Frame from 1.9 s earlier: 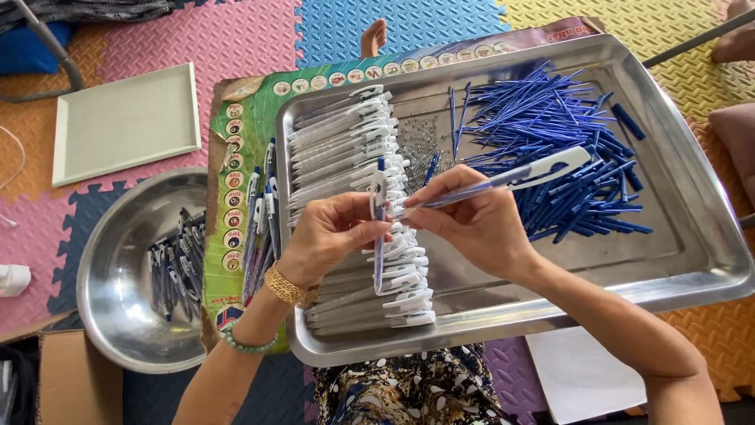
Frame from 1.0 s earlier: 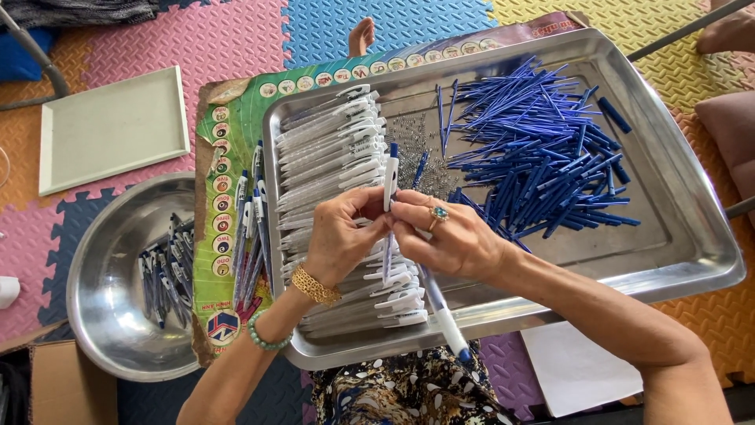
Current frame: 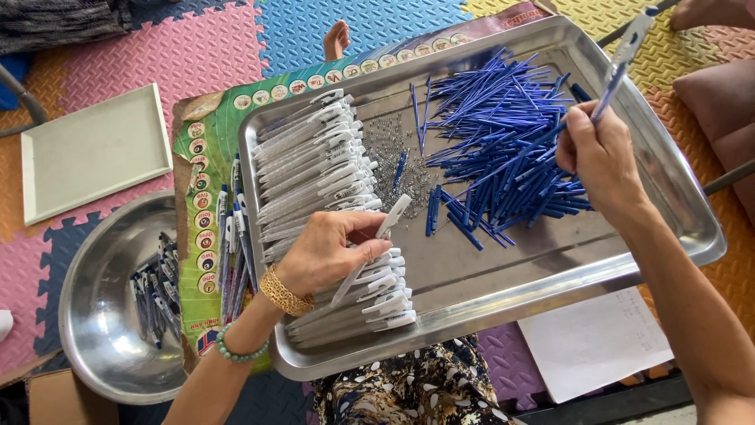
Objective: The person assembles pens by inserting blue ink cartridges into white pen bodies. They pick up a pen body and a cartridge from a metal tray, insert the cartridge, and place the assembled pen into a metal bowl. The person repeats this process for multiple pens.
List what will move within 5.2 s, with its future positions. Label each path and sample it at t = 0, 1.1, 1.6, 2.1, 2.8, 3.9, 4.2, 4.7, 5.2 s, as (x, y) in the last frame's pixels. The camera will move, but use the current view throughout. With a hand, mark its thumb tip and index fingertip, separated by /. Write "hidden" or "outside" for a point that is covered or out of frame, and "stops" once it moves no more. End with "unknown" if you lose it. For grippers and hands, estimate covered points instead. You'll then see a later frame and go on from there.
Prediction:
white and blue retractable pen: (616, 73) (624, 95) (625, 97) (621, 118) (631, 139) (457, 168) (451, 170) (438, 84) (577, 40)
white pen with clear barrel: (370, 251) (331, 271) (333, 282) (336, 293) stops
white pen with clear barrel: hidden hidden hidden hidden (226, 233) (365, 224) (364, 223) (374, 221) (368, 249)
blue ink cartridge with plunger: (519, 163) (513, 179) (505, 185) (446, 76) hidden hidden hidden hidden hidden
left hand: (389, 247)/(395, 223) (347, 283)/(352, 264) (452, 231)/(448, 224) (409, 125)/(406, 100) (228, 250)/(222, 245) (362, 235)/(367, 188) (372, 229)/(367, 190) (379, 228)/(385, 193) (374, 254)/(386, 217)
right hand: (573, 111)/(569, 127) (578, 129)/(576, 143) (568, 135)/(562, 147) (593, 138)/(577, 148) (610, 137)/(581, 165) (378, 202)/(382, 191) (376, 198)/(381, 187) (412, 134)/(394, 130) (549, 73)/(542, 90)

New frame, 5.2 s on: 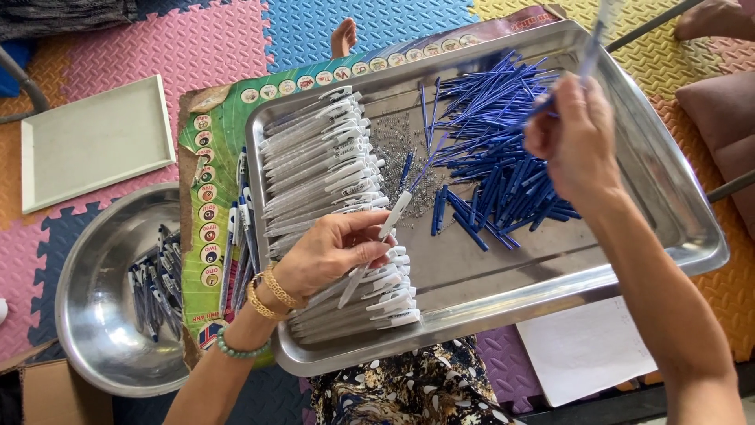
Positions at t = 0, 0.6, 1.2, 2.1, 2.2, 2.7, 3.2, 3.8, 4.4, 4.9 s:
white and blue retractable pen: (593, 47) (463, 118) (509, 70) (623, 44) (616, 56) (611, 70) (475, 179) (482, 204) (532, 172) (452, 129)
white pen with clear barrel: (375, 248) (378, 236) (354, 154) (332, 220) (332, 220) (332, 220) hidden hidden hidden hidden
white pen with clear barrel: hidden hidden hidden hidden (233, 249) (216, 254) (340, 222) (374, 225) (383, 231) (390, 238)
blue ink cartridge: (427, 165) (439, 167) (480, 132) hidden hidden hidden hidden hidden hidden hidden
left hand: (383, 252)/(395, 216) (397, 236)/(410, 206) (375, 160)/(373, 167) (289, 255)/(288, 235) (244, 243)/(236, 217) (219, 263)/(216, 238) (348, 236)/(352, 199) (386, 235)/(378, 192) (390, 237)/(394, 205) (404, 240)/(412, 203)
right hand: (564, 79)/(556, 95) (459, 143)/(443, 153) (503, 106)/(500, 112) (605, 56)/(583, 54) (604, 62)/(575, 62) (604, 67)/(567, 107) (394, 214)/(400, 200) (387, 216)/(401, 208) (435, 183)/(430, 189) (423, 170)/(410, 181)

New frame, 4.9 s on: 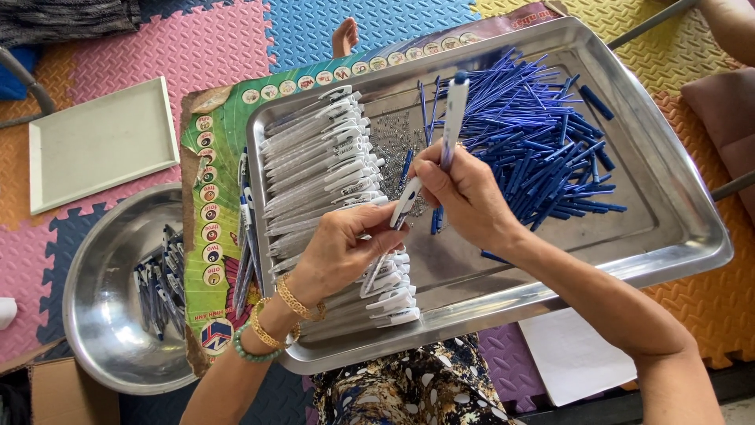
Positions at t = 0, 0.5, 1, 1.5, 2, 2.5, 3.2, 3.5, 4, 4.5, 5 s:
white and blue retractable pen: (452, 124) (509, 181) (491, 211) (488, 128) (586, 65) (516, 121) (503, 130) (505, 129) (526, 122) (544, 113) (554, 102)
white pen with clear barrel: (390, 234) (393, 224) (392, 226) (389, 233) (379, 251) (381, 231) (353, 148) (359, 164) (336, 163) (196, 246) (319, 247)
blue ink cartridge: hidden hidden hidden hidden (440, 181) (450, 184) (465, 153) stops
left hand: (404, 235)/(412, 198) (405, 235)/(408, 208) (404, 232)/(400, 206) (398, 237)/(404, 213) (395, 248)/(408, 222) (395, 226)/(410, 206) (376, 164)/(377, 166) (377, 175)/(377, 177) (359, 166)/(365, 167) (217, 244)/(214, 256) (328, 253)/(332, 240)
right hand: (422, 165)/(410, 176) (415, 211)/(417, 206) (400, 213)/(411, 211) (441, 158)/(420, 146) (553, 102)/(544, 121) (483, 155)/(467, 158) (491, 130)/(492, 142) (489, 130)/(490, 146) (495, 128)/(488, 137) (499, 128)/(489, 141) (504, 123)/(495, 136)

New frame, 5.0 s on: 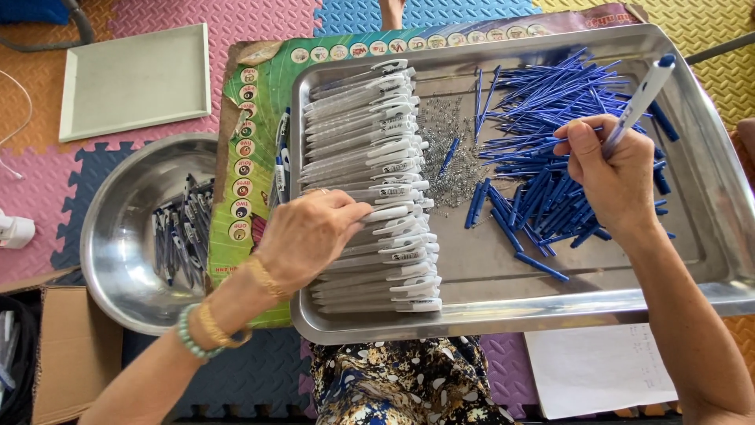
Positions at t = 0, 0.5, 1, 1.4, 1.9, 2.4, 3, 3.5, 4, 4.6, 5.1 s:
white and blue retractable pen: (634, 111) (687, 58) (654, 73) (676, 110) (568, 172) (538, 169) (535, 178) (519, 102) (620, 54) (500, 125) (540, 100)
white pen with clear barrel: hidden hidden hidden (246, 135) (384, 183) (409, 196) (414, 197) (413, 203) (412, 228) (414, 145) (344, 95)
blue ink cartridge: hidden hidden hidden hidden hidden hidden hidden hidden hidden (494, 169) (494, 133)
left hand: (360, 229)/(367, 216) (295, 198)/(294, 174) (264, 200)/(261, 173) (248, 164)/(245, 148) (385, 193)/(405, 170) (412, 203)/(427, 170) (422, 202)/(429, 170) (422, 211)/(437, 185) (418, 237)/(434, 201) (455, 155)/(444, 161) (386, 102)/(356, 120)
right hand: (571, 125)/(557, 137) (645, 58)/(627, 69) (619, 87)/(614, 76) (637, 91)/(602, 132) (453, 187)/(469, 174) (436, 180)/(445, 168) (430, 180)/(442, 171) (486, 136)/(466, 135) (585, 92)/(573, 114) (498, 133)/(459, 147) (527, 134)/(520, 137)

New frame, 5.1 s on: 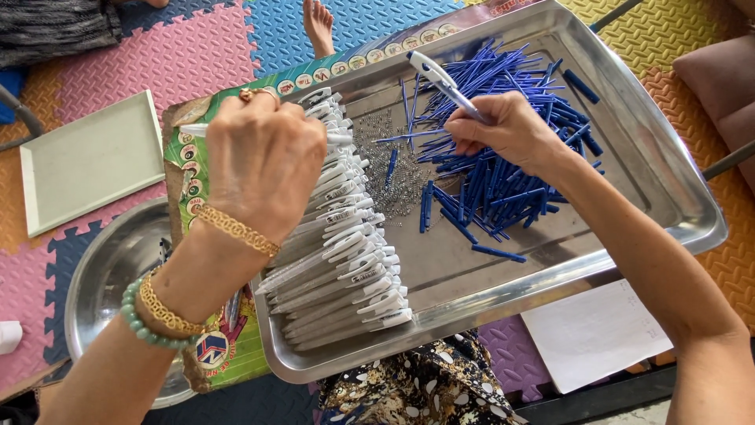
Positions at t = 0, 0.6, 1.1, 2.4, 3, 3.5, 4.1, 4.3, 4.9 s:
white and blue retractable pen: (454, 94) (515, 66) (551, 61) (565, 64) (505, 135) (415, 178) (415, 208) (398, 290) (422, 88)
white pen with clear barrel: (267, 135) (347, 320) (353, 334) stops
white pen with clear barrel: hidden hidden hidden (230, 252) (250, 234) (325, 220) (340, 218) (341, 209) (369, 232)
blue ink cartridge: (422, 135) (472, 98) hidden hidden hidden hidden hidden hidden hidden
left hand: (304, 133)/(279, 156) (347, 331)/(351, 309) (345, 342)/(340, 313) (226, 278)/(219, 266) (252, 247)/(259, 228) (330, 235)/(327, 192) (343, 224)/(333, 181) (342, 212)/(338, 173) (371, 242)/(378, 201)
right hand: (451, 129)/(447, 132) (503, 94)/(509, 95) (524, 72)/(528, 84) (523, 80)/(507, 121) (426, 176)/(420, 162) (328, 214)/(338, 199) (331, 210)/(340, 207) (338, 227)/(339, 228) (400, 140)/(404, 163)

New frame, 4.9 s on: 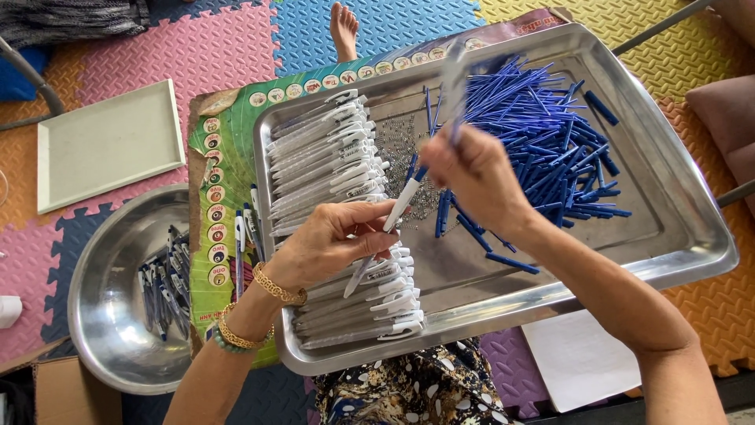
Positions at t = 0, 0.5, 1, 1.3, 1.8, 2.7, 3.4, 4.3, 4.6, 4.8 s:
white and blue retractable pen: (454, 97) (588, 98) (478, 118) (520, 87) (497, 138) (556, 87) (601, 106) (443, 190) (441, 187) (447, 179)
white pen with clear barrel: (385, 234) (370, 213) (367, 142) (311, 129) (346, 265) (348, 268) (348, 268) hidden hidden hidden
white pen with clear barrel: hidden hidden hidden hidden hidden hidden (234, 261) (347, 226) stops
blue ink cartridge: hidden hidden (445, 162) (452, 145) (457, 152) hidden hidden hidden hidden hidden
left hand: (391, 242)/(400, 203) (378, 218)/(390, 189) (390, 153)/(398, 157) (326, 140)/(337, 141) (351, 272)/(359, 261) (408, 192)/(390, 181) (235, 265)/(234, 247) (355, 234)/(356, 200) stops
right hand: (429, 145)/(430, 168) (548, 119)/(527, 133) (445, 145)/(431, 154) (480, 133)/(475, 133) (491, 142)/(483, 136) (533, 109)/(529, 110) (571, 87)/(545, 124) (359, 212)/(362, 202) stops

